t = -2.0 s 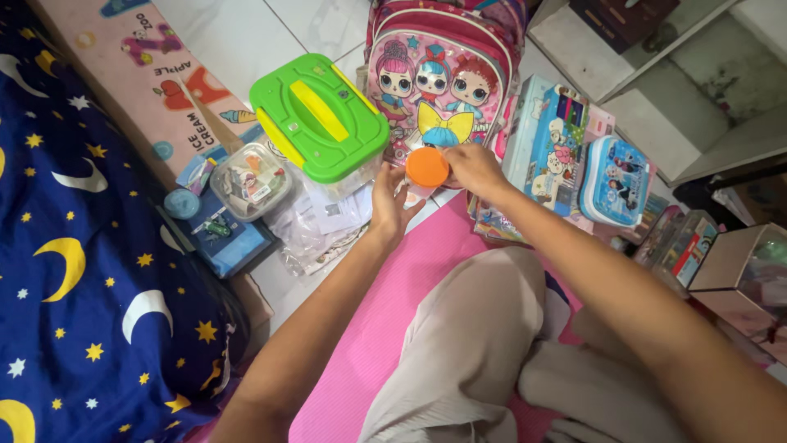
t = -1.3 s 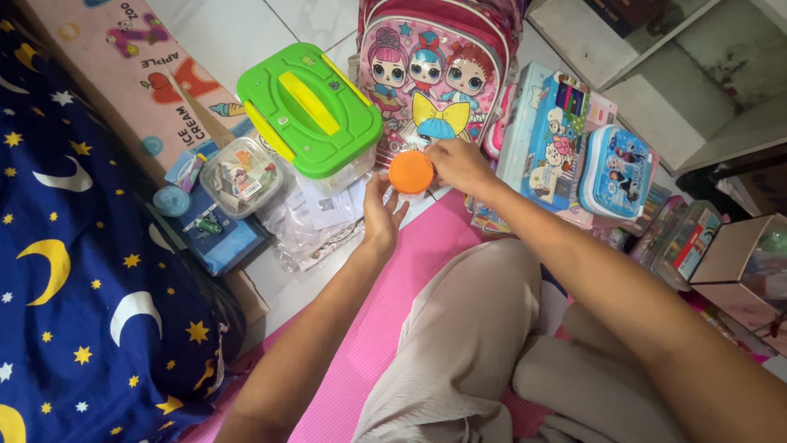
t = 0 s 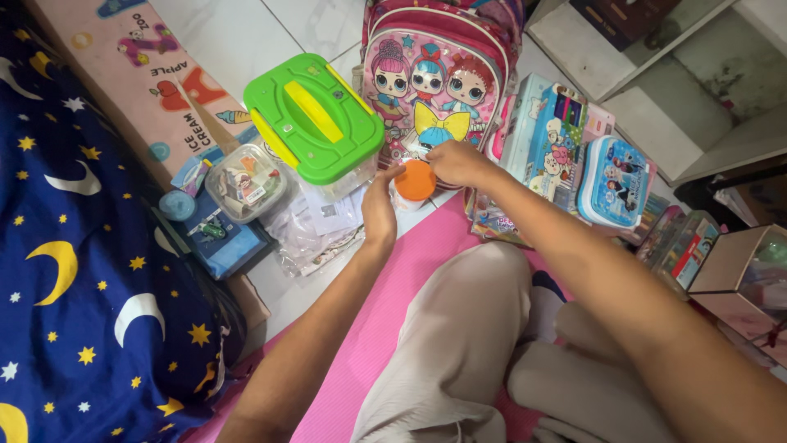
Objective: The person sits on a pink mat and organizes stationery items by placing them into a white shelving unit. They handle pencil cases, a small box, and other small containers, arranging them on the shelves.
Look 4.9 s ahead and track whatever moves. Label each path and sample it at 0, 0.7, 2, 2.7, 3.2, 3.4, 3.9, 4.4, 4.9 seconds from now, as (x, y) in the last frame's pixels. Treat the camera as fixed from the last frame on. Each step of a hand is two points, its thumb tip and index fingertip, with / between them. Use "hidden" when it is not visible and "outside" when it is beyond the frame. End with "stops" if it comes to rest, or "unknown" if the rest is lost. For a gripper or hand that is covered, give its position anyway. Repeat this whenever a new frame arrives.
left hand: (380, 177)/(403, 169) (412, 135)/(414, 112) outside outside outside outside outside outside outside
right hand: (434, 166)/(430, 158) (444, 129)/(434, 117) outside (678, 4)/(691, 8) outside/(735, 3) outside outside outside outside

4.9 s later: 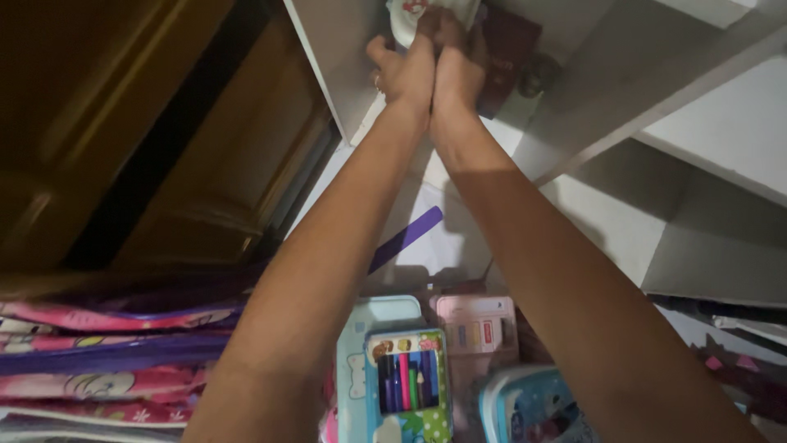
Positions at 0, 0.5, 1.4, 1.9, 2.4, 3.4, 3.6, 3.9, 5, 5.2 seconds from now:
white oval lunch box with stickers: (428, 20) (395, 57) (362, 233) outside hidden outside outside outside outside outside
purple and white multicolor pen: hidden hidden (443, 184) (304, 427) hidden hidden hidden outside outside outside
left hand: (433, 16)/(377, 39) (404, 50)/(348, 60) (376, 213)/(310, 195) outside/(143, 360) unknown
right hand: (451, 19)/(445, 20) (416, 48)/(423, 34) (409, 209)/(409, 167) outside/(275, 341) unknown

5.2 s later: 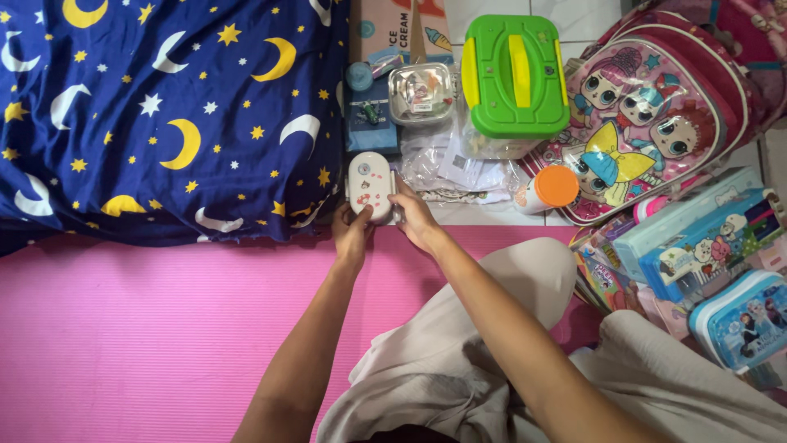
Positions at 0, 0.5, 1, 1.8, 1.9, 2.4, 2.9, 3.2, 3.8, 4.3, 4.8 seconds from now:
left hand: (369, 209)/(353, 200) (372, 209)/(354, 199) (378, 219)/(372, 193) (480, 148)/(477, 108) (525, 124)/(524, 79) outside outside outside outside outside outside
right hand: (391, 197)/(392, 173) (390, 199)/(394, 179) (401, 193)/(404, 179) (519, 82)/(511, 71) (602, 44)/(591, 31) outside outside outside outside outside outside

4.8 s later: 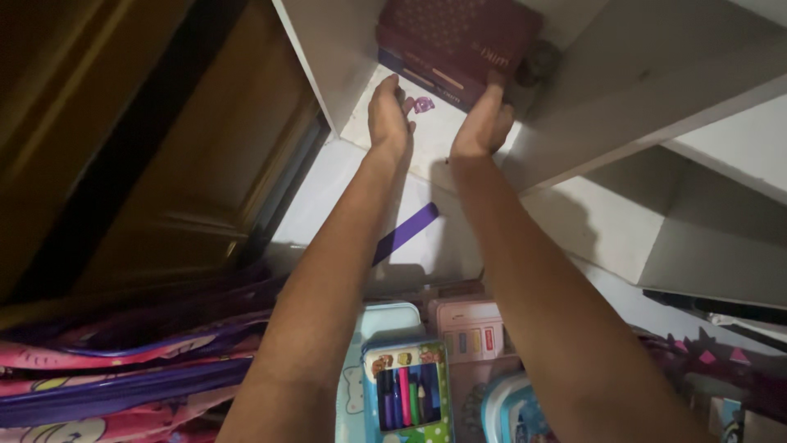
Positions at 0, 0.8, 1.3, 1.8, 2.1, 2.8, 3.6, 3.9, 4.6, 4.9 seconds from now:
maroon cardboard box: (457, 44) (453, 52) (437, 64) (431, 74) (404, 89) (388, 111) (365, 212) (215, 287) outside outside
left hand: (391, 77)/(397, 78) (399, 80)/(409, 77) (401, 133)/(391, 122) (354, 123)/(370, 115) (380, 120)/(384, 125) (353, 254)/(353, 210) outside unknown
right hand: (501, 70)/(485, 83) (486, 77)/(493, 90) (470, 101)/(473, 116) (450, 138)/(455, 136) (426, 197)/(473, 167) (499, 257)/(453, 223) outside unknown

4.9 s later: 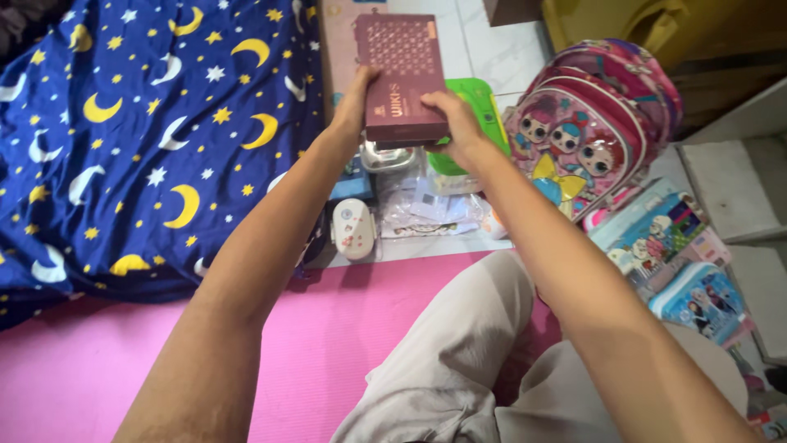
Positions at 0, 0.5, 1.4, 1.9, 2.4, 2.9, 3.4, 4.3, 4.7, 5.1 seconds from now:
maroon cardboard box: (401, 78) (378, 93) (453, 98) (456, 101) (454, 97) (455, 104) stops
left hand: (375, 70)/(388, 81) (348, 90)/(364, 95) (435, 91)/(441, 103) (402, 104)/(413, 117) (361, 161)/(358, 150) (341, 197)/(335, 189) (346, 176)/(326, 166) (345, 163)/(343, 178) (370, 117)/(354, 95) (448, 78)/(429, 34)
right hand: (428, 98)/(424, 93) (405, 109)/(401, 105) (476, 106)/(475, 107) (478, 91)/(492, 90) (474, 72)/(487, 60) (497, 75)/(511, 64) (504, 79)/(514, 70) (507, 83)/(513, 77) (545, 84)/(549, 98) (638, 82)/(655, 65)

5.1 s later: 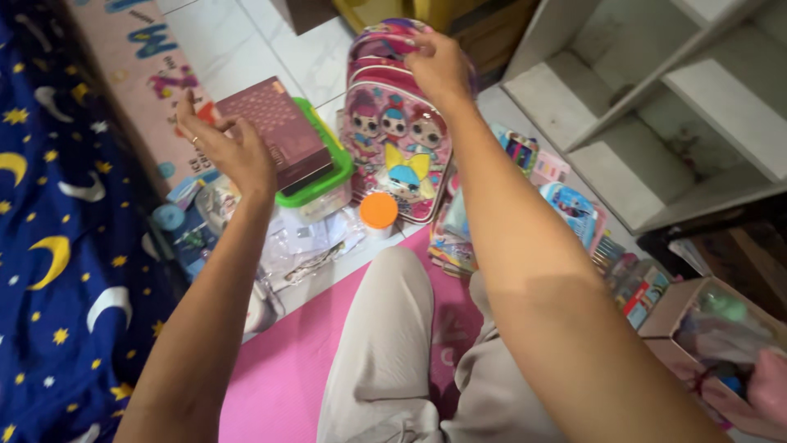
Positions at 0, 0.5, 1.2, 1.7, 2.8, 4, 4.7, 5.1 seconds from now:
small dark round object: hidden hidden hidden (634, 85) (634, 85) (628, 76) (622, 83) (610, 70)
left hand: (235, 121)/(184, 87) (336, 89)/(309, 50) (455, 87)/(451, 54) (528, 103)/(533, 85) (570, 95)/(573, 79) stops
right hand: (412, 63)/(419, 43) (501, 70)/(503, 63) (613, 82)/(599, 83) (593, 88)/(589, 90) (597, 62)/(606, 75) (600, 73)/(637, 61) (594, 78)/(630, 68) (585, 66)/(594, 61)

